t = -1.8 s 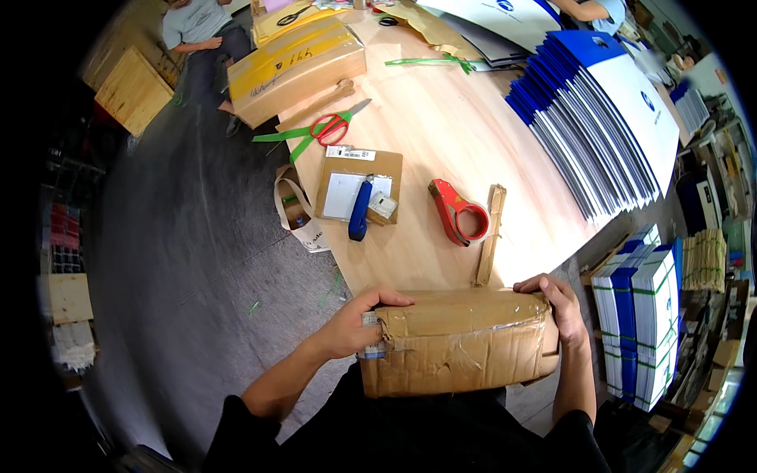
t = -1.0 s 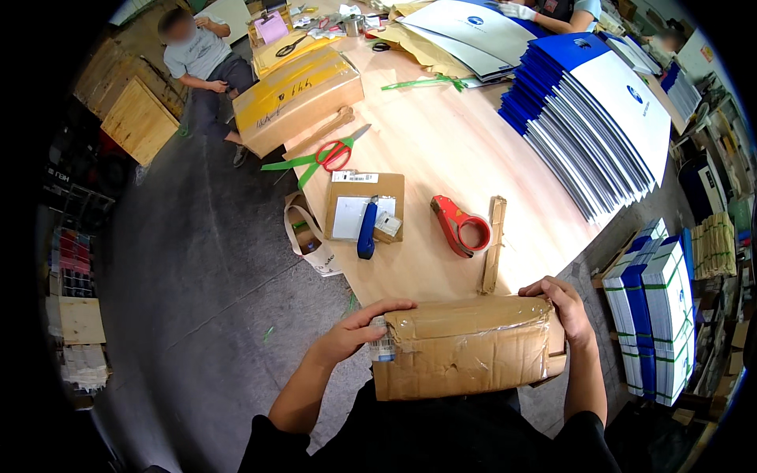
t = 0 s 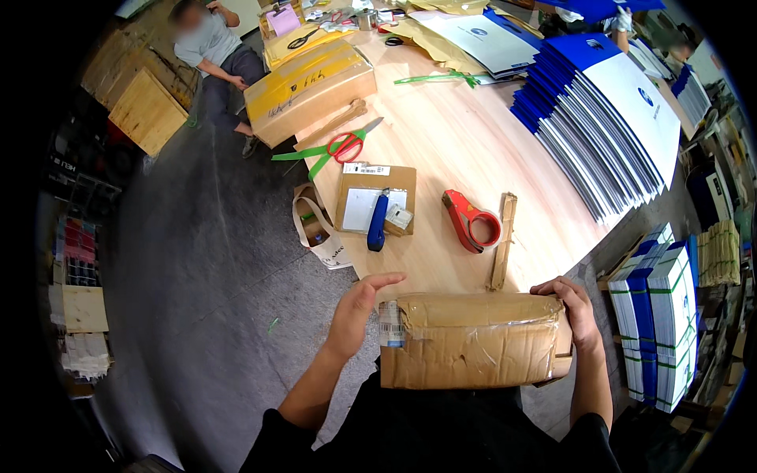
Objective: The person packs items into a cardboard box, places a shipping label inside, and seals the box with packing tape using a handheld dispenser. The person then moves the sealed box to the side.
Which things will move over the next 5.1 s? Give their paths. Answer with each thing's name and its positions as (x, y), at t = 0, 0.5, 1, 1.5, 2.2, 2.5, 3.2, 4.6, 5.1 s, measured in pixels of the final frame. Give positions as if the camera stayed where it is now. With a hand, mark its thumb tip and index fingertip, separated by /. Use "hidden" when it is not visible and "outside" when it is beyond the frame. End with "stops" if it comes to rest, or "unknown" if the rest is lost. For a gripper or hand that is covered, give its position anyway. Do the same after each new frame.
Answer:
brown taped cardboard box: (473, 341) (479, 342) (475, 337) (476, 339) (478, 340) (481, 336) (479, 341) (447, 346) (417, 329)
left hand: (378, 293)/(401, 280) (402, 317)/(415, 283) (343, 264)/(393, 254) (404, 292)/(416, 253) (415, 319)/(408, 266) (416, 312)/(406, 265) (449, 305)/(444, 267) (366, 329)/(373, 309) (352, 388)/(348, 370)
right hand: (556, 284)/(540, 292) (555, 288)/(540, 296) (558, 293)/(542, 298) (556, 295)/(540, 302) (557, 295)/(543, 300) (560, 291)/(543, 299) (506, 343)/(528, 294) (531, 353)/(520, 326) (493, 251)/(497, 231)

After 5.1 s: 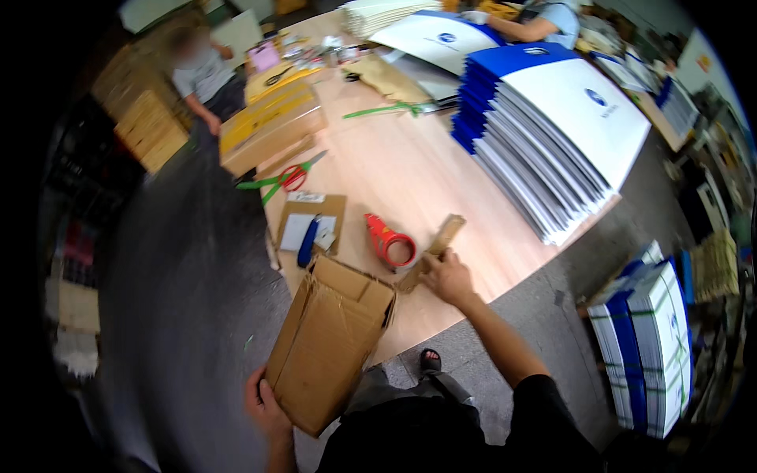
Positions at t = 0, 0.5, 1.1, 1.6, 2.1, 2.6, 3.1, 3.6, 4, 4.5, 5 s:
brown taped cardboard box: (330, 341) (337, 359) (352, 359) (345, 353) (341, 348) (323, 346) (338, 350) (345, 344) (336, 331) (344, 354) (324, 342)
red tape dispenser: (389, 242) (383, 244) (531, 385) (514, 408) (520, 402) (429, 436) (453, 416) (449, 400) (468, 412) (493, 427) (388, 450)
narrow cardboard strip: (433, 252) (464, 219) stops
left hand: (265, 382)/(265, 367) (385, 431)/(334, 399) (386, 392)/(361, 353) (364, 390)/(349, 345) (377, 384)/(338, 351) (399, 382)/(344, 358) (381, 388)/(356, 355) (374, 389)/(381, 357) (376, 375)/(395, 350) (379, 404)/(348, 384) (385, 401)/(339, 386)
right hand: (426, 274)/(431, 254) (387, 266)/(395, 248) (519, 393)/(511, 393) (505, 407)/(499, 410) (517, 397)/(511, 367) (428, 403)/(410, 358) (450, 414)/(440, 383) (438, 401)/(432, 375) (450, 406)/(450, 403) (488, 415)/(481, 388) (401, 417)/(390, 380)

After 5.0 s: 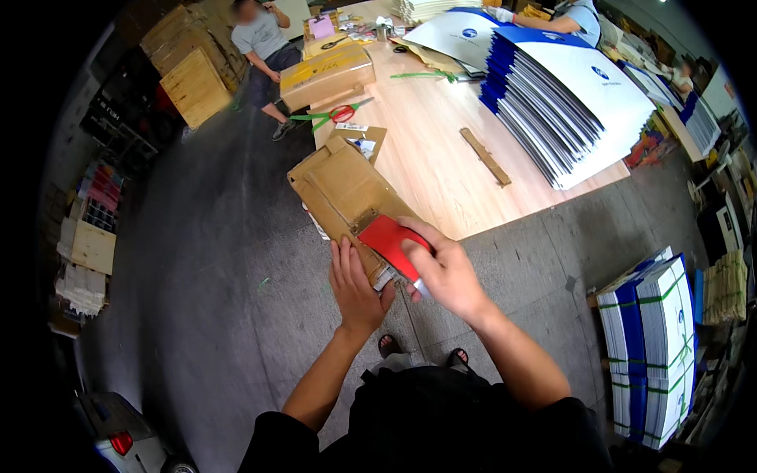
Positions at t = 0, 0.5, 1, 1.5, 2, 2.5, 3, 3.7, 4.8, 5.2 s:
brown taped cardboard box: (351, 201) (361, 215) (366, 217) (363, 216) (356, 211) (356, 211) (356, 211) (356, 211) (344, 209) (356, 207)
red tape dispenser: (394, 245) (427, 301) (421, 303) (437, 305) (457, 306) (401, 354) (415, 330) (395, 304) (442, 357) (423, 352)
left hand: (393, 281)/(354, 249) (375, 283)/(351, 243) (368, 277)/(396, 254) (373, 265)/(401, 245) (358, 298)/(364, 293) (356, 297)/(370, 319) (334, 214)/(324, 220) (352, 228)/(349, 193) (377, 283)/(343, 254) (356, 301)/(378, 314)
right hand: (410, 246)/(405, 222) (442, 315)/(439, 289) (431, 317)/(429, 292) (439, 328)/(442, 326) (469, 321)/(467, 290) (408, 380)/(413, 336) (418, 353)/(430, 324) (399, 317)/(405, 295) (444, 355)/(454, 356) (430, 371)/(436, 342)

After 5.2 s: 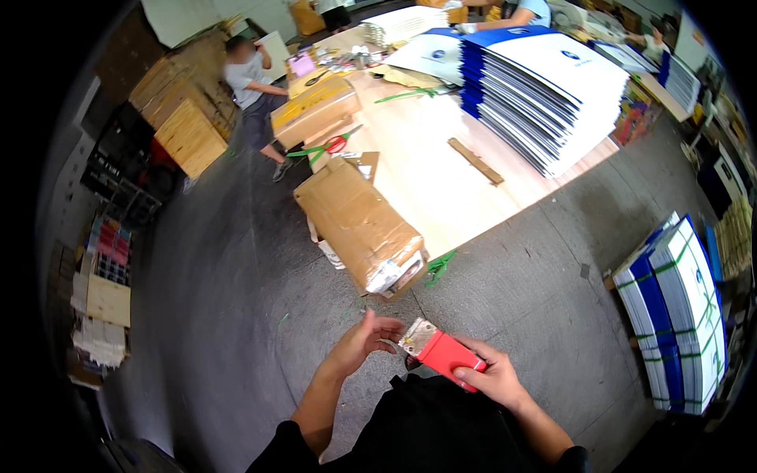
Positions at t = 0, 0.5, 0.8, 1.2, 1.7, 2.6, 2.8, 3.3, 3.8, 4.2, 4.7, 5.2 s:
brown taped cardboard box: (361, 227) (361, 227) (361, 227) (361, 227) (367, 227) (349, 230) (377, 214) (363, 220) (364, 228) (356, 229) (359, 228) (365, 229)
red tape dispenser: (445, 352) (412, 351) (423, 341) (407, 323) (401, 321) (521, 348) (533, 341) (505, 342) (502, 350) (502, 350) (498, 345) (497, 348)
left hand: (374, 313)/(397, 324) (377, 311)/(380, 318) (356, 257)/(348, 258) (370, 263)/(367, 236) (375, 286)/(383, 262) (349, 271)/(329, 256) (373, 262)/(362, 242) (374, 266)/(359, 250) (307, 273)/(315, 261) (300, 270)/(305, 257) (299, 268)/(303, 255) (312, 271)/(323, 264)
right hand: (454, 369)/(456, 341) (422, 373)/(431, 340) (425, 359)/(437, 332) (410, 336)/(417, 315) (413, 342)/(423, 327) (525, 347)/(531, 349) (534, 341)/(535, 346) (508, 341)/(509, 349) (502, 349)/(498, 358) (502, 348)/(500, 360) (499, 345)/(497, 351) (495, 345)/(493, 355)

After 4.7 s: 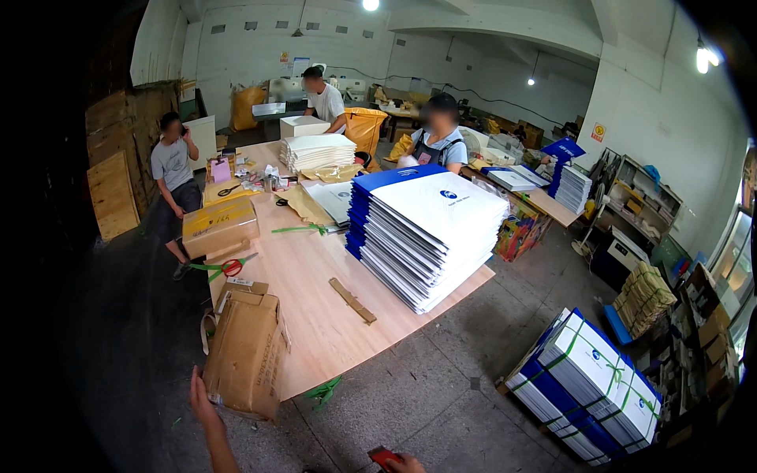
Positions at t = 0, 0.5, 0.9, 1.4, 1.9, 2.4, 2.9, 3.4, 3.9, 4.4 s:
red tape dispenser: (386, 459) (384, 461) (376, 455) (379, 458) (498, 308) (389, 443) (380, 456) (375, 454) (382, 457) (315, 449)
left hand: (194, 378)/(197, 367) (205, 383)/(215, 378) (201, 374)/(210, 370) (204, 372)/(207, 363) (195, 371)/(200, 361) (194, 371)/(193, 356) (205, 374)/(210, 361) (204, 373)/(205, 358) (200, 372)/(208, 359) (243, 432)/(279, 441)
right hand: (386, 458)/(386, 463) (382, 458)/(382, 467) (380, 453)/(380, 465) (384, 458)/(389, 472) (507, 311)/(509, 300) (394, 441)/(397, 440) (385, 462)/(384, 463) (379, 459)/(379, 457) (381, 458)/(384, 452) (332, 460)/(324, 434)

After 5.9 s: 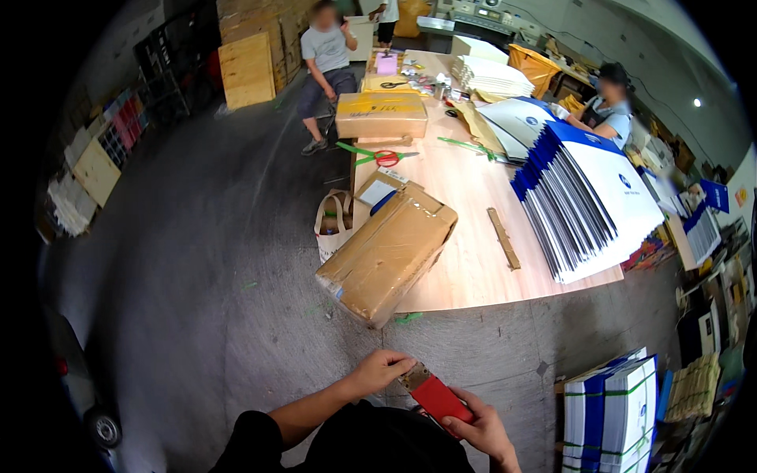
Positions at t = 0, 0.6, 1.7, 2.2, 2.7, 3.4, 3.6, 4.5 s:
red tape dispenser: (436, 397) (450, 410) (482, 404) (476, 411) (451, 375) (481, 276) (486, 275) (495, 265)
left hand: (413, 363)/(416, 368) (420, 373)/(420, 378) (455, 348)/(452, 338) (434, 256)/(417, 204) (433, 252)/(401, 197) (411, 289)/(412, 225) (427, 301)/(432, 236) (425, 250)/(431, 224)
right hand: (442, 421)/(451, 391) (457, 430)/(461, 402) (476, 426)/(486, 400) (471, 420)/(484, 406) (444, 379)/(460, 370) (470, 299)/(475, 273) (476, 295)/(484, 275) (471, 274)/(454, 261)

